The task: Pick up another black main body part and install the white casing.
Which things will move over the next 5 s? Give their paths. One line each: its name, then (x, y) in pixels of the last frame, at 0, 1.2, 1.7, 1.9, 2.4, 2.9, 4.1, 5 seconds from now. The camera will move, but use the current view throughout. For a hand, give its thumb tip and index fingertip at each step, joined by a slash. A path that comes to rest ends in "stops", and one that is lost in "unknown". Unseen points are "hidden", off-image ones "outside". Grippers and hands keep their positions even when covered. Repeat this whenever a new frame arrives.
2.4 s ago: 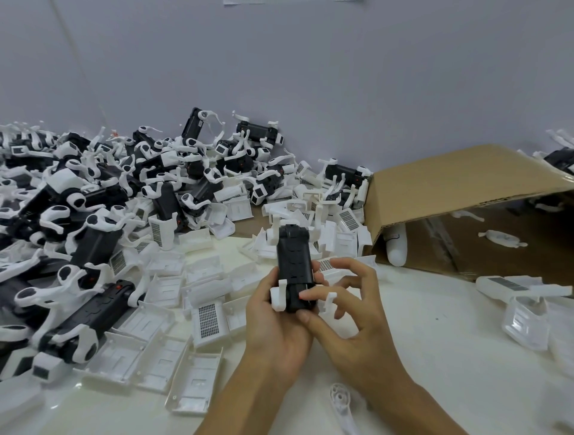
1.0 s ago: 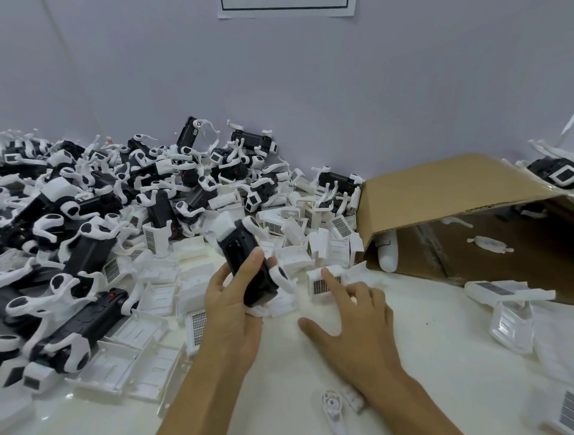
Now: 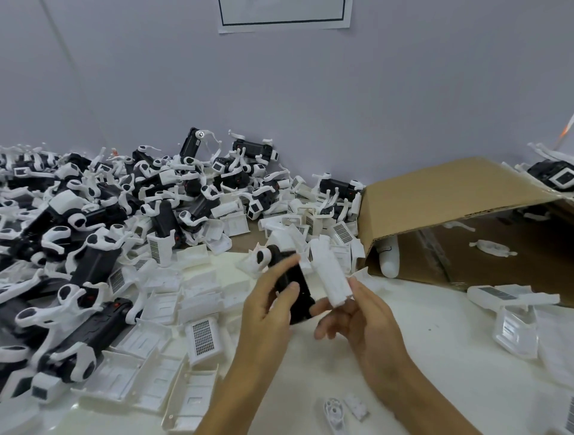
black robot dog body with white legs: (290, 285) (297, 286) (291, 282) (291, 282) (329, 294) (323, 293) (378, 276) hidden
white casing with grid panel: (330, 272) (331, 286) (340, 293) (344, 296) (340, 307) (324, 297) (375, 266) hidden
left hand: (293, 285)/(305, 256) (307, 297)/(285, 241) (299, 289)/(274, 240) (300, 291)/(280, 241) (351, 317)/(334, 271) (320, 287)/(301, 248) (291, 289)/(300, 297) (297, 294)/(299, 296)
right hand: (349, 280)/(319, 281) (334, 296)/(333, 270) (304, 309)/(302, 279) (326, 296)/(339, 269) (305, 314)/(346, 279) (334, 288)/(320, 276) (376, 269)/(397, 288) (355, 293)/(348, 303)

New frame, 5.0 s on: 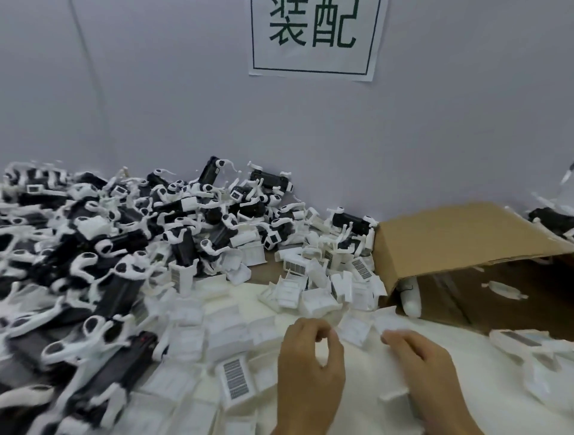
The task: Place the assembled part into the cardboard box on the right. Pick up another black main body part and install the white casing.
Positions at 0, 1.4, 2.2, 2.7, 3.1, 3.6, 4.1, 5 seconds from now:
black robot dog body with white legs: (220, 237) (396, 309) (348, 321) (363, 311) (374, 329) (371, 342) (334, 317) (330, 314)
left hand: (330, 335)/(335, 337) (378, 324)/(377, 313) (366, 323)/(352, 315) (366, 331)/(362, 302) (362, 341)/(362, 313) (380, 354)/(369, 328) (319, 301)/(341, 300) (323, 299)/(343, 305)
right hand: (382, 334)/(377, 344) (409, 340)/(411, 314) (356, 353)/(368, 311) (358, 358)/(383, 288) (368, 351)/(393, 310) (449, 314)/(404, 323) (353, 384)/(348, 339) (341, 363)/(348, 352)

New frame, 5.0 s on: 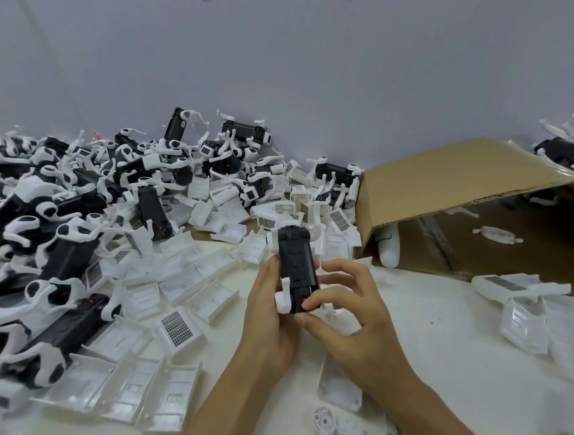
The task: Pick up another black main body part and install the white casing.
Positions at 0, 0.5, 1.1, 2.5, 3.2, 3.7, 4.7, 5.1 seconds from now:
black robot dog body with white legs: (297, 268) (296, 268) (290, 265) (315, 271) (328, 274) (328, 276) (325, 275) (331, 270)
left hand: (282, 252)/(310, 257) (278, 255)/(303, 256) (284, 266)/(271, 245) (332, 286)/(324, 252) (326, 289)/(322, 250) (329, 272)/(330, 249) (327, 274)/(324, 253) (295, 258)/(295, 282)
right hand: (296, 316)/(302, 305) (299, 314)/(308, 305) (350, 288)/(340, 264) (331, 280)/(343, 251) (347, 273)/(331, 260) (346, 273)/(323, 274) (338, 279)/(324, 264) (338, 283)/(351, 276)

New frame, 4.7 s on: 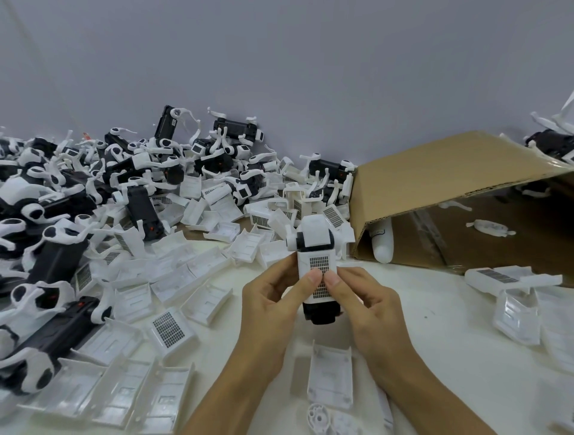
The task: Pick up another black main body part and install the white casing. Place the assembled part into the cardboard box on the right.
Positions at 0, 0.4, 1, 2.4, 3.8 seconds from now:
black robot dog body with white legs: (317, 272) (323, 267) outside hidden hidden
white casing with grid panel: (318, 275) (324, 268) outside hidden hidden
black robot dog body with white legs: (324, 193) (324, 193) (324, 193) hidden (326, 277)
left hand: (319, 271)/(316, 250) (287, 256)/(288, 280) (288, 265)/(289, 289) (338, 182)/(339, 179) (352, 296)/(326, 272)
right hand: (331, 276)/(316, 261) (330, 279)/(344, 272) outside (348, 277)/(349, 283) (313, 309)/(327, 264)

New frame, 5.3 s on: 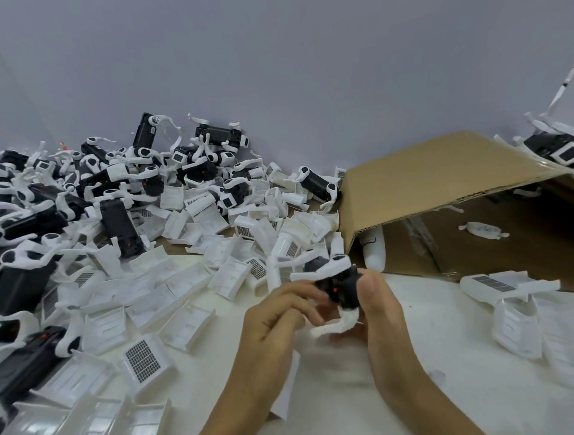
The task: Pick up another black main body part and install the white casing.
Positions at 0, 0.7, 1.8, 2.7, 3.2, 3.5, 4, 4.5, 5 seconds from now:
black robot dog body with white legs: (334, 283) (306, 281) (290, 277) (292, 275) (295, 276) (260, 266) (248, 262) (294, 276) (276, 275)
white casing with grid panel: (285, 386) (285, 386) (285, 386) (285, 386) (285, 386) (285, 386) (311, 317) (326, 272) (299, 306)
left hand: (299, 318)/(323, 324) (313, 304)/(307, 283) (277, 282)/(305, 274) (275, 278)/(303, 271) (278, 282)/(303, 274) (264, 273)/(273, 262) (244, 272)/(222, 245) (333, 311)/(310, 262) (282, 280)/(288, 264)
right hand: (358, 279)/(330, 279) (292, 329)/(306, 284) (294, 331)/(297, 293) (292, 325)/(296, 293) (292, 329)/(301, 315) (321, 300)/(312, 286) (328, 320)/(313, 305) (345, 283)/(344, 255) (306, 321)/(306, 324)

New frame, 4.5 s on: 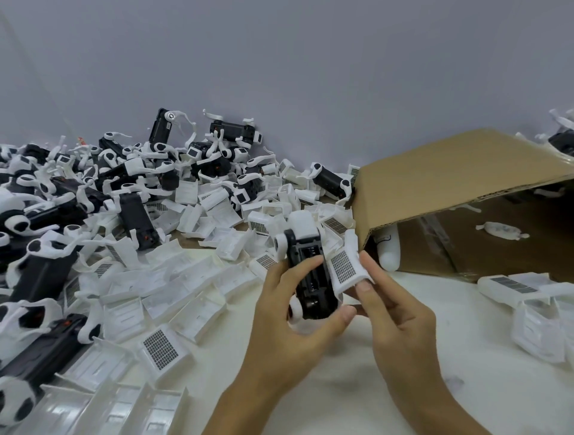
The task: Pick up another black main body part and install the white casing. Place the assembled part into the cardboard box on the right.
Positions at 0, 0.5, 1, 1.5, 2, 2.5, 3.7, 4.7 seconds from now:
black robot dog body with white legs: (310, 272) (293, 270) (294, 265) (318, 278) (335, 290) (328, 291) hidden hidden
white casing with grid panel: (345, 267) (318, 301) (349, 279) (330, 287) (334, 296) (327, 297) hidden hidden
black robot dog body with white legs: (330, 182) (330, 182) (330, 182) (330, 182) (330, 182) (330, 182) (318, 177) (353, 323)
left hand: (350, 307)/(327, 258) (298, 275)/(304, 259) (299, 279)/(264, 228) (341, 294)/(308, 252) (329, 286)/(313, 248) (287, 267)/(303, 257) (318, 280)/(310, 299) (338, 289)/(339, 262)
right hand: (362, 279)/(361, 251) (322, 316)/(322, 319) (336, 296)/(364, 269) (326, 293)/(319, 262) (341, 286)/(326, 273) (324, 297)/(353, 272) (326, 192)/(331, 185) (369, 312)/(347, 271)

